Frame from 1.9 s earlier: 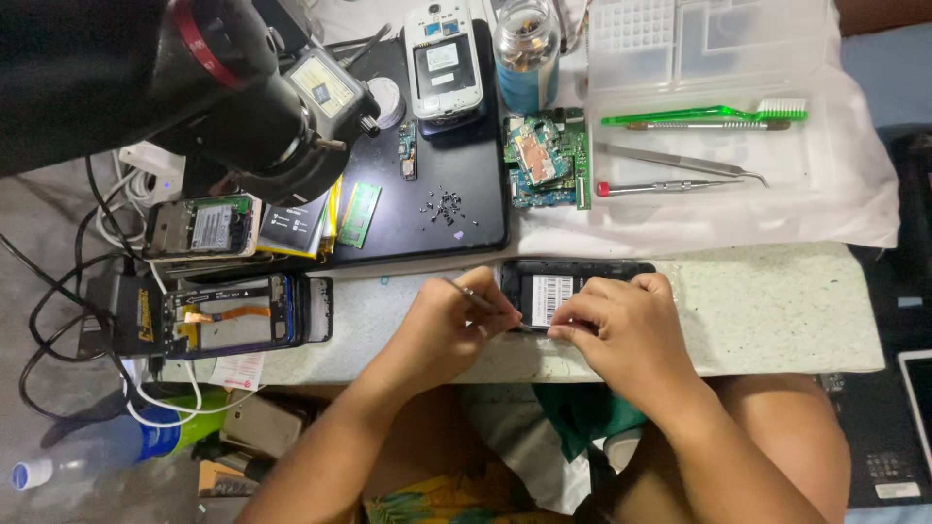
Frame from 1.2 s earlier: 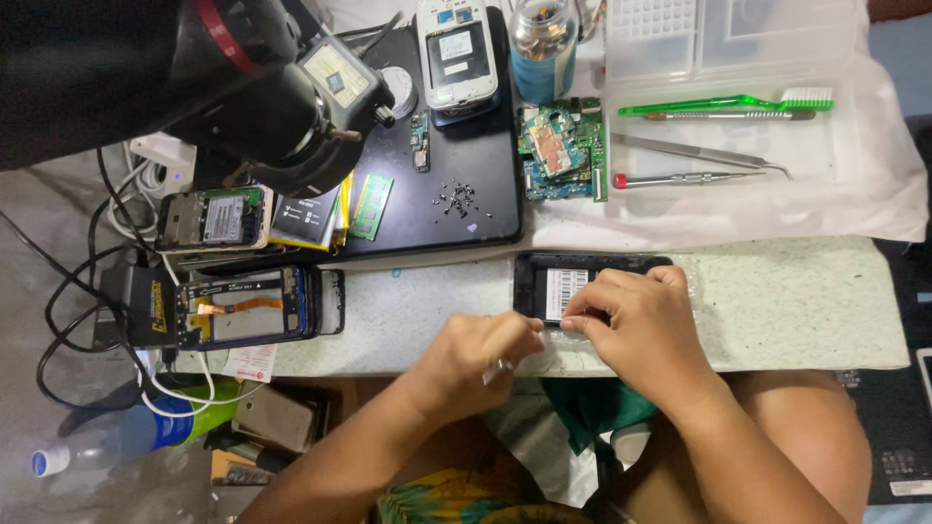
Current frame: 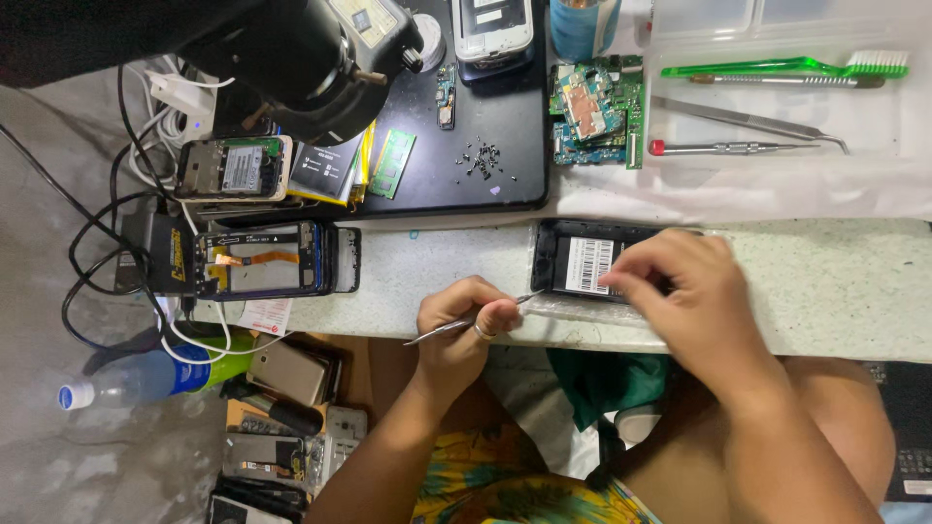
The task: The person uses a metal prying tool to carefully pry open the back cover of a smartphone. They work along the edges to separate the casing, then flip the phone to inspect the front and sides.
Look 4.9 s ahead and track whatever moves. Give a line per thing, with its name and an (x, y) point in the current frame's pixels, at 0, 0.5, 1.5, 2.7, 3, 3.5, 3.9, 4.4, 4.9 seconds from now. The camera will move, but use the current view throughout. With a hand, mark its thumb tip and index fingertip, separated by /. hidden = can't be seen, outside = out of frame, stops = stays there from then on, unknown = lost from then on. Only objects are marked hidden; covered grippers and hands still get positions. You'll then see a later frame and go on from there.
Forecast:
black smartphone with barcode label: (619, 262) (624, 261) (622, 260) (627, 254) (632, 241) (657, 215) (650, 208) (668, 221) (663, 213)
metal prying tool: (472, 320) (468, 309) (467, 308) (472, 310) (539, 302) (560, 254) (563, 243) (577, 259) (547, 251)
left hand: (515, 307)/(514, 309) (511, 299)/(500, 292) (510, 300)/(500, 293) (513, 298)/(512, 287) (579, 278)/(583, 258) (585, 230)/(606, 207) (593, 217)/(608, 196) (618, 234)/(635, 215) (597, 226)/(607, 209)
right hand: (605, 284)/(622, 274) (651, 306)/(682, 224) (652, 292)/(686, 211) (701, 242)/(698, 214) (713, 221)/(694, 210) (756, 197)/(706, 194) (736, 205)/(699, 193) (725, 211)/(700, 194) (688, 226)/(716, 179)

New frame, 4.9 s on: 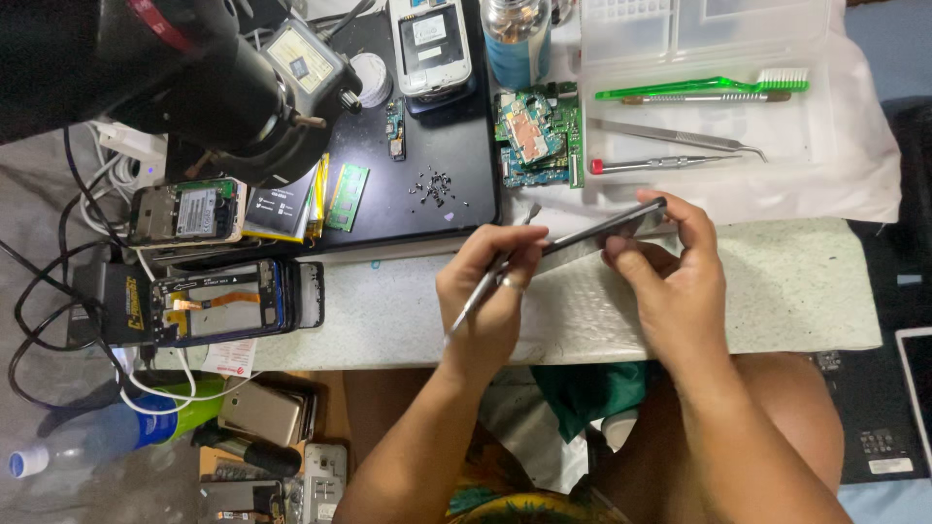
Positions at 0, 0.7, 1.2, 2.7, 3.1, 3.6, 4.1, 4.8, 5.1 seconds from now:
black smartphone with barcode label: (593, 233) (599, 256) (601, 256) (610, 248) (609, 243) (605, 244) (606, 256) (592, 245) (598, 259)
metal prying tool: (491, 277) (519, 341) (523, 341) (531, 323) (538, 309) (530, 314) (526, 337) (505, 322) (519, 341)
left hand: (534, 250)/(540, 233) (560, 307)/(557, 297) (564, 310)/(564, 301) (569, 286)/(569, 276) (581, 285)/(573, 259) (570, 286)/(562, 272) (571, 322)/(562, 294) (569, 288)/(555, 268) (584, 308)/(560, 277)
right hand: (619, 242)/(638, 198) (661, 254)/(689, 216) (666, 252)/(695, 232) (664, 240)/(692, 228) (659, 232)/(685, 220) (640, 239)/(706, 184) (604, 306)/(725, 236) (564, 300)/(686, 251) (572, 314)/(699, 272)

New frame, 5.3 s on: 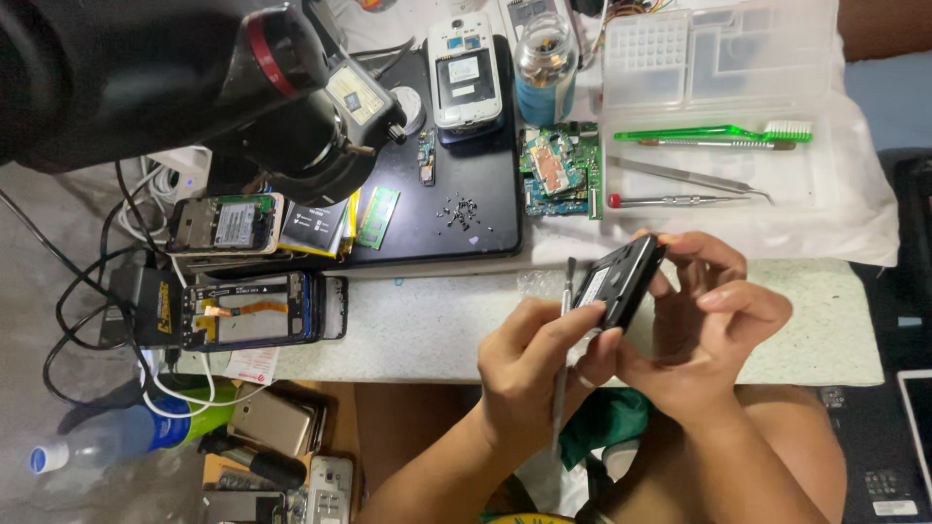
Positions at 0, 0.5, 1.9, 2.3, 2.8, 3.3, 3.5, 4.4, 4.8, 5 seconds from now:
black smartphone with barcode label: (617, 290) (632, 280) (642, 284) (625, 278) (621, 315) (649, 304) (639, 295) (643, 266) (646, 260) (656, 257)
metal prying tool: (562, 357) (601, 366) (631, 383) (596, 373) (564, 397) (567, 372) (537, 351) (553, 353) (578, 360) (579, 358)
left hand: (609, 334)/(593, 305) (641, 332)/(627, 295) (666, 339)/(654, 306) (633, 327)/(618, 300) (611, 362)/(599, 338) (619, 357)/(611, 326) (589, 362)/(587, 316) (576, 330)/(586, 294) (592, 330)/(595, 293) (599, 331)/(602, 294)
right hand: (599, 335)/(715, 297) (622, 340)/(736, 284) (647, 339)/(731, 252) (604, 331)/(653, 237) (602, 357)/(659, 266) (618, 333)/(690, 261) (623, 320)/(678, 273) (614, 293)/(630, 291) (655, 286)/(712, 212) (644, 293)/(693, 216)

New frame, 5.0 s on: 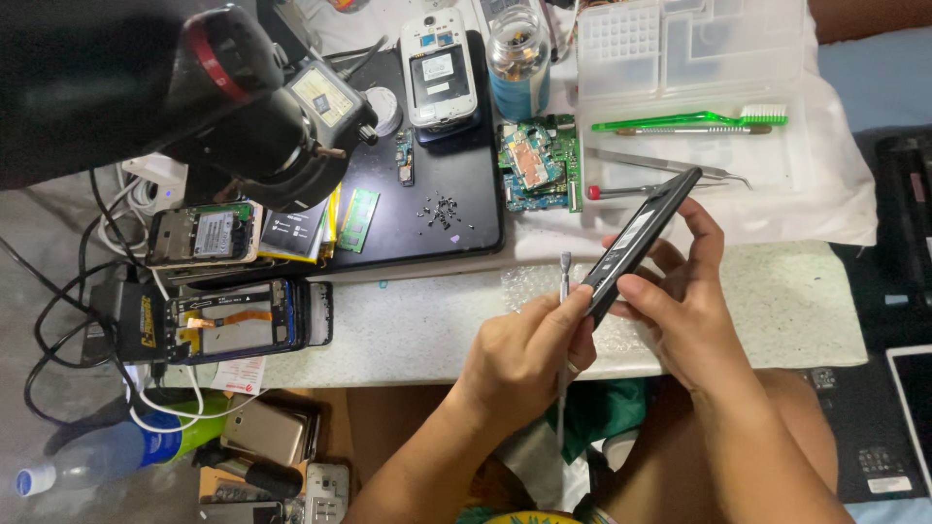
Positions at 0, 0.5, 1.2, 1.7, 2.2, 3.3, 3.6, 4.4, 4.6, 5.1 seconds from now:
black smartphone with barcode label: (638, 246) (624, 243) (617, 248) (638, 242) (654, 241) (625, 240) (617, 243) (598, 242) (597, 241) (603, 256)
metal prying tool: (562, 351) (541, 340) (530, 330) (553, 348) (556, 346) (562, 359) (560, 348) (562, 321) (566, 315) (577, 335)
left hand: (582, 323)/(583, 286) (567, 314)/(569, 286) (563, 309)/(565, 286) (580, 325)/(584, 295) (588, 340)/(590, 294) (594, 325)/(583, 315) (586, 317)/(581, 306) (575, 309)/(591, 270) (582, 294)/(595, 263) (591, 315)/(606, 289)
right hand: (628, 283)/(676, 203) (600, 285)/(678, 198) (592, 282)/(679, 202) (622, 289)/(687, 189) (649, 280)/(689, 188) (597, 284)/(680, 202) (584, 290)/(667, 204) (562, 302)/(643, 209) (566, 297)/(639, 208) (569, 312)/(671, 197)

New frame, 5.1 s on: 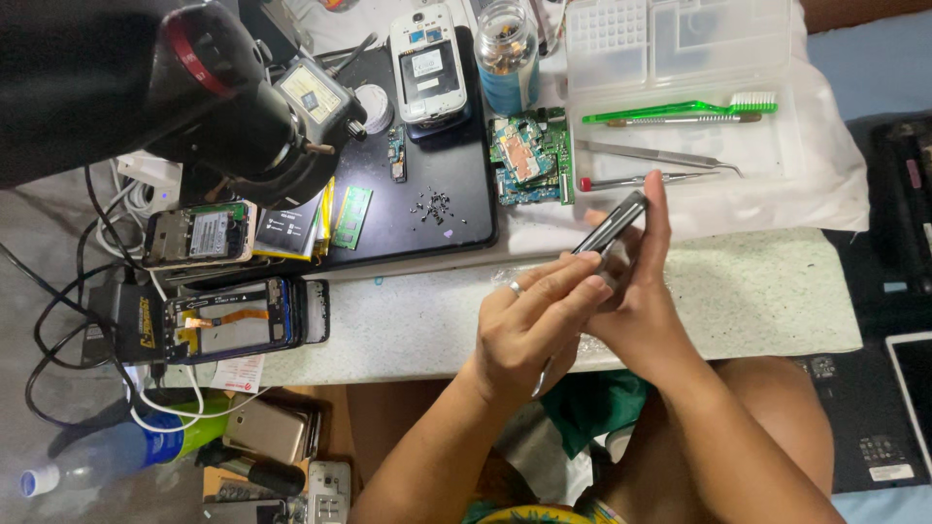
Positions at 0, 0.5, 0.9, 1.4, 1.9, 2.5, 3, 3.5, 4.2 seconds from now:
black smartphone with barcode label: (594, 246) (588, 254) (572, 256) (572, 258) (574, 255) (574, 255) (577, 255) stops
metal prying tool: (568, 323) (577, 332) (561, 315) (558, 320) (538, 308) (571, 320) (576, 307) stops
left hand: (582, 304)/(595, 277) (590, 309)/(600, 280) (580, 300)/(582, 284) (574, 290)/(586, 271) (570, 281)/(578, 264) (587, 292)/(596, 267) (588, 286)/(599, 260) (603, 280)/(590, 278) (589, 289)/(599, 271)
right hand: (563, 303)/(660, 185) (560, 295)/(639, 200) (539, 310)/(614, 207) (540, 306)/(612, 206) (544, 312)/(614, 205) (546, 297)/(612, 205) (551, 290)/(614, 205) (556, 277)/(622, 211) (557, 279)/(620, 212)

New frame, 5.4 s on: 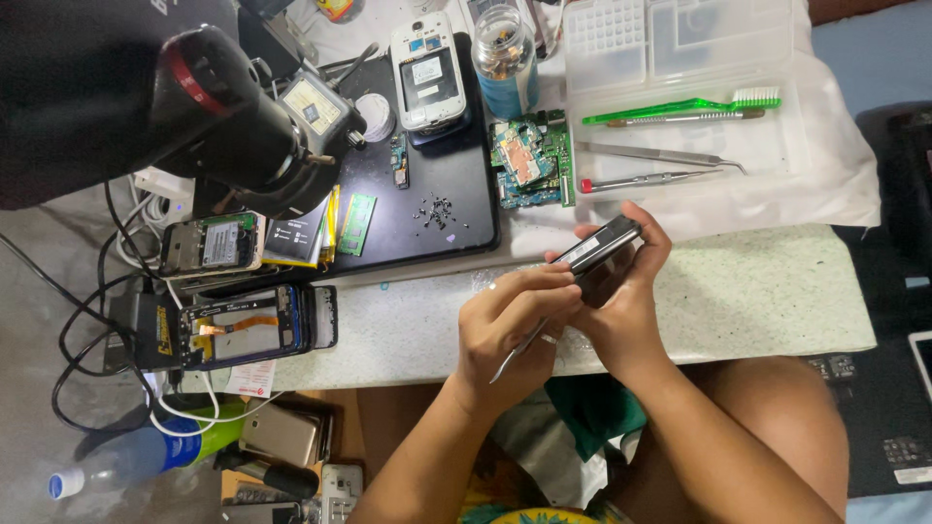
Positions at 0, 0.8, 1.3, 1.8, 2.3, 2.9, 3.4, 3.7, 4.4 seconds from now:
metal prying tool: (533, 333) (555, 347) (567, 336) (578, 319) (587, 301) (579, 298) (600, 313) (583, 292) (590, 286)
left hand: (567, 306)/(570, 292) (602, 309)/(589, 298) (603, 303)/(603, 289) (600, 283)/(610, 270) (613, 276)/(621, 261) (613, 269)/(615, 265) (624, 298)/(626, 277) (614, 262)/(626, 257) (604, 264)/(627, 252)
right hand: (549, 298)/(629, 212) (563, 291)/(645, 207) (564, 284)/(648, 207) (572, 270)/(641, 206) (588, 264)/(641, 203) stops

